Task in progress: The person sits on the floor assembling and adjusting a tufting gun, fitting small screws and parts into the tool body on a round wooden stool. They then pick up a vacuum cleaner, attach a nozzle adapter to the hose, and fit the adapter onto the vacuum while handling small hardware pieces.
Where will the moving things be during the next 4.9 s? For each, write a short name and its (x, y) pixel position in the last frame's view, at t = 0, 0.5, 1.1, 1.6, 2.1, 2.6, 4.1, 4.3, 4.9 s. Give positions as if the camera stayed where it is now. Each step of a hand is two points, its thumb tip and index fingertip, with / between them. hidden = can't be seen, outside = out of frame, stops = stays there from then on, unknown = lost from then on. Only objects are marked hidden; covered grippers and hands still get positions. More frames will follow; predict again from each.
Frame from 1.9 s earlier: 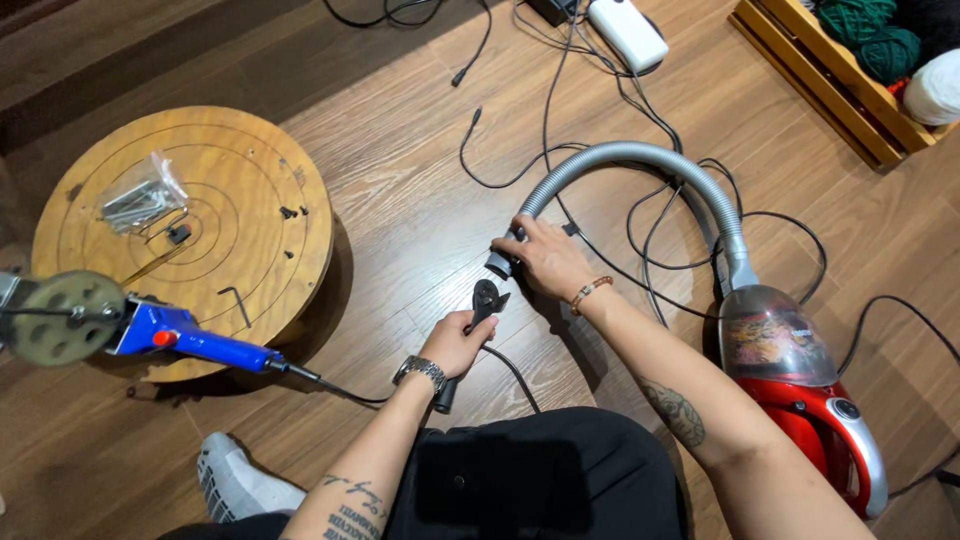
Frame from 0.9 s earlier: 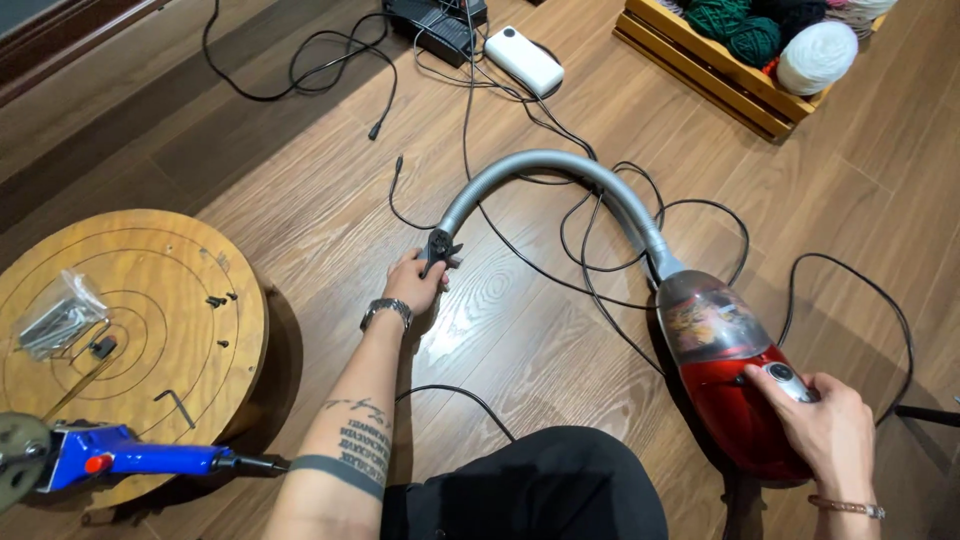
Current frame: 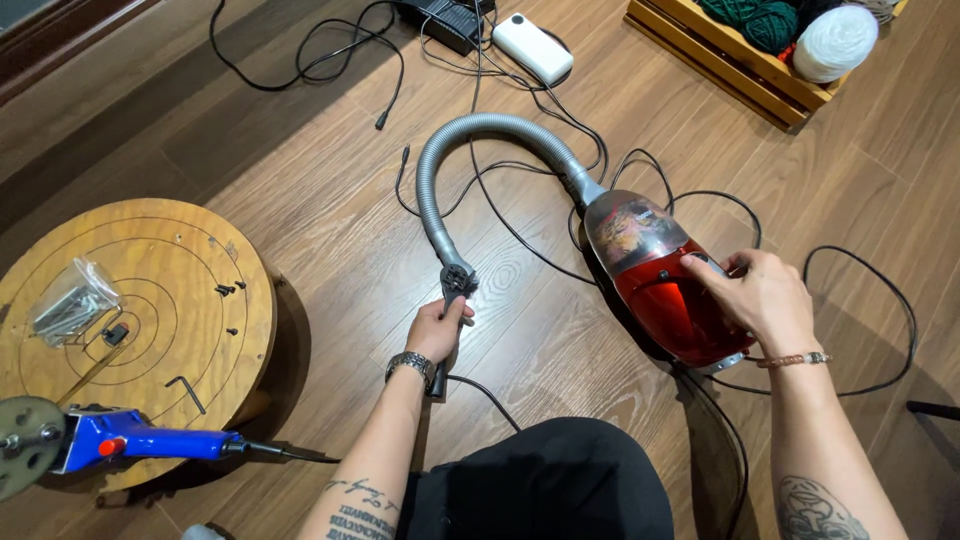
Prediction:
grey ribbed vacuum hose with nozzle: (480, 123) (471, 128) (447, 128) (439, 128) (438, 126) (454, 132) (488, 124) (486, 122) (477, 114)
black tool handle with round head: (453, 291) (439, 303) (405, 341) (368, 327) (364, 284) (437, 330) (366, 172) (457, 192) (437, 216)
small black cleaning brush: hidden hidden hidden hidden hidden (478, 268) hidden hidden (505, 270)
thin black cable with plug: (414, 213) (414, 213) (414, 213) (414, 213) (414, 213) (414, 213) (425, 205) (482, 173) (467, 175)
left hand: (462, 298)/(471, 317) (451, 312)/(462, 328) (418, 345)/(431, 360) (392, 322)/(400, 334) (390, 277)/(368, 290) (431, 326)/(458, 352) (400, 187)/(394, 184) (462, 199)/(463, 186) (448, 240)/(421, 197)
right hand: (685, 258)/(719, 288) (491, 261)/(502, 256) (387, 265)/(410, 251) (362, 261)/(388, 262) (375, 258)/(394, 260) (447, 284)/(468, 290) (493, 299)/(503, 301) (481, 303)/(490, 301) (479, 287)/(491, 280)

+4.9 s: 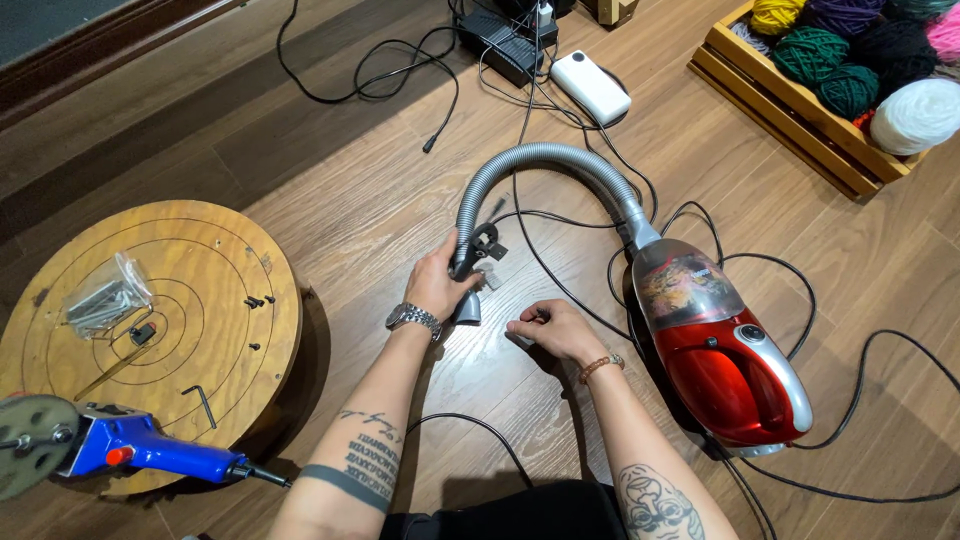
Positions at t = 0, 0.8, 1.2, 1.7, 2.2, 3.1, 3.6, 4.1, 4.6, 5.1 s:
black tool handle with round head: (474, 252) (414, 260) (410, 283) (434, 306) (469, 258) (481, 257) (456, 284) (515, 372) (506, 374) (506, 373)
small black cleaning brush: (537, 316) (524, 284) (478, 231) (504, 257) (530, 282) (558, 279) (562, 276) (560, 334) (535, 343) (537, 353)
thin black cable with plug: (510, 214) (467, 238) (486, 224) (498, 219) (504, 287) stops
left hand: (482, 279)/(460, 231) (442, 277)/(429, 278) (450, 300)/(439, 301) (475, 319)/(467, 324) (493, 286)/(484, 276) (502, 284)/(492, 279) (476, 294)/(471, 310) (506, 386)/(514, 404) stops
right hand: (507, 331)/(521, 324) (503, 284)/(510, 284) (419, 246)/(426, 236) (478, 229)/(471, 235) (509, 283)/(510, 302) (552, 281)/(559, 277) (552, 286)/(545, 283) (564, 322)/(557, 329) (536, 346)/(531, 344) (541, 344)/(541, 347)

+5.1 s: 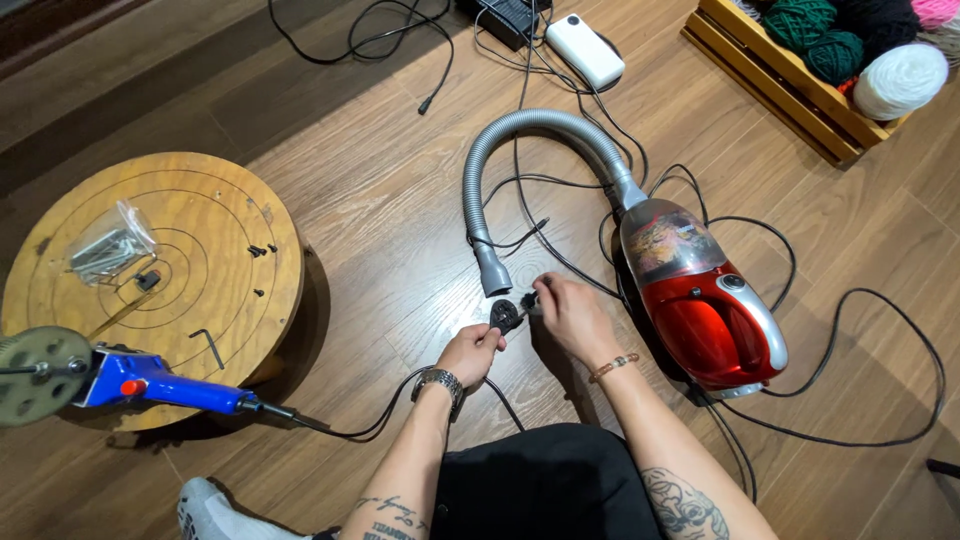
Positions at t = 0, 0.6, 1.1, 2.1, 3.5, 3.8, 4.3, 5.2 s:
left hand: (496, 333)/(505, 353) (495, 333)/(503, 352) (499, 332)/(505, 350) (498, 335)/(508, 350) (492, 345)/(482, 336) (482, 343)/(475, 331) (488, 341)/(482, 327) (490, 344)/(483, 329)
right hand: (535, 289)/(535, 293) (528, 289)/(533, 303) (520, 288)/(518, 292) (538, 284)/(534, 286) (523, 299)/(519, 300) (516, 301)/(511, 302) (521, 291)/(519, 297) (517, 289)/(512, 296)

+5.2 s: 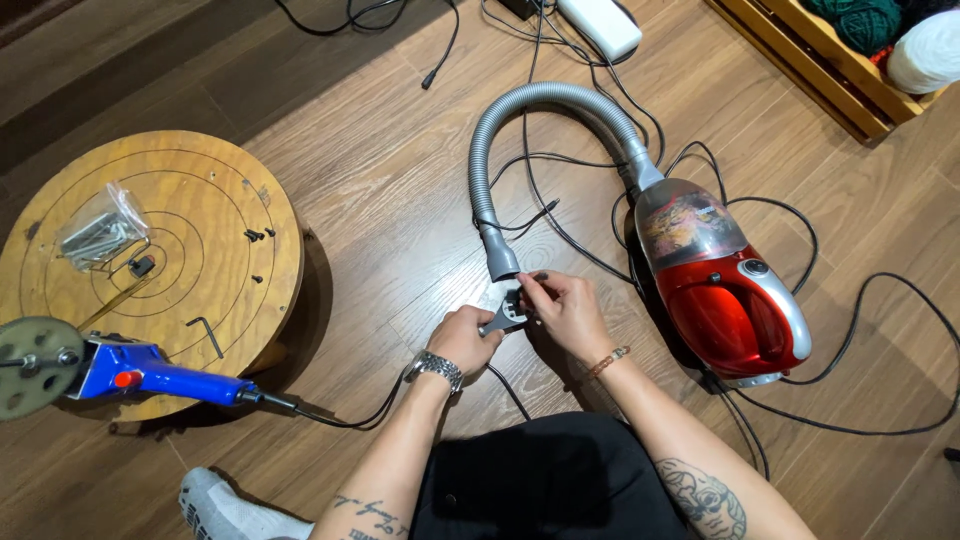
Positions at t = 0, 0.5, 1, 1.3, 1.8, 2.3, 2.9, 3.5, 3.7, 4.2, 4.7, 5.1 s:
small black cleaning brush: (525, 293) (562, 264) (567, 272) (553, 277) (551, 280) (548, 284) (553, 284) (553, 289) (553, 294) (551, 296) (547, 297) (538, 295)
left hand: (498, 332)/(490, 316) (505, 333)/(507, 320) (502, 329)/(499, 307) (502, 324)/(502, 309) (502, 326)/(500, 313) (507, 326)/(505, 311) (502, 329)/(498, 302) stops
right hand: (527, 276)/(521, 283) (570, 252)/(560, 267) (573, 254)/(564, 271) (554, 264)/(544, 277) (548, 268)/(540, 280) (542, 275)/(537, 284) (552, 273)/(546, 284) (549, 287)/(542, 285) (549, 289)/(542, 289) (549, 290)/(540, 290) (542, 293)/(532, 291) (539, 295)/(530, 290)

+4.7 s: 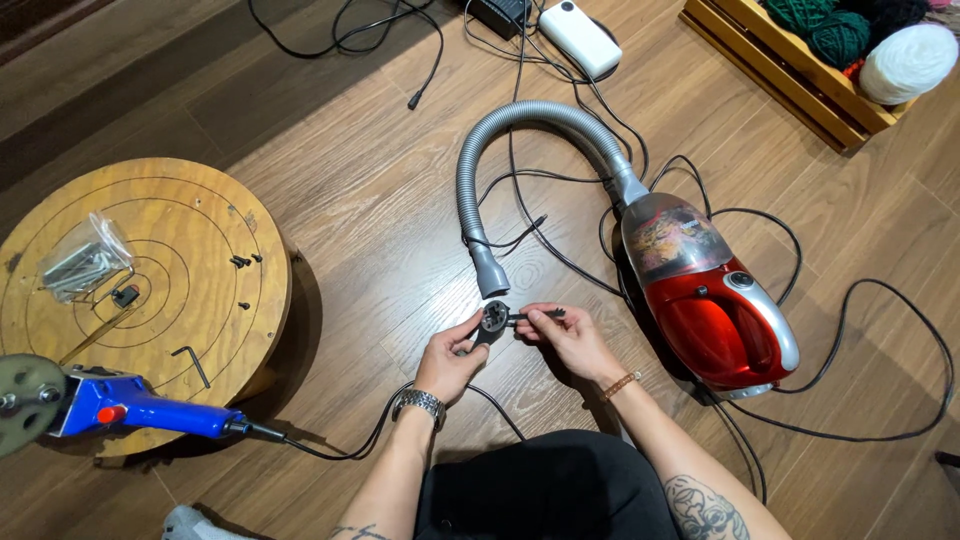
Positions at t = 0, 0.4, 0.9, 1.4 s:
small black cleaning brush: (535, 315) (525, 314) (521, 313) (515, 321)
right hand: (530, 311)/(520, 309) (527, 315)/(518, 310) (530, 319)/(519, 312) (526, 338)/(513, 324)

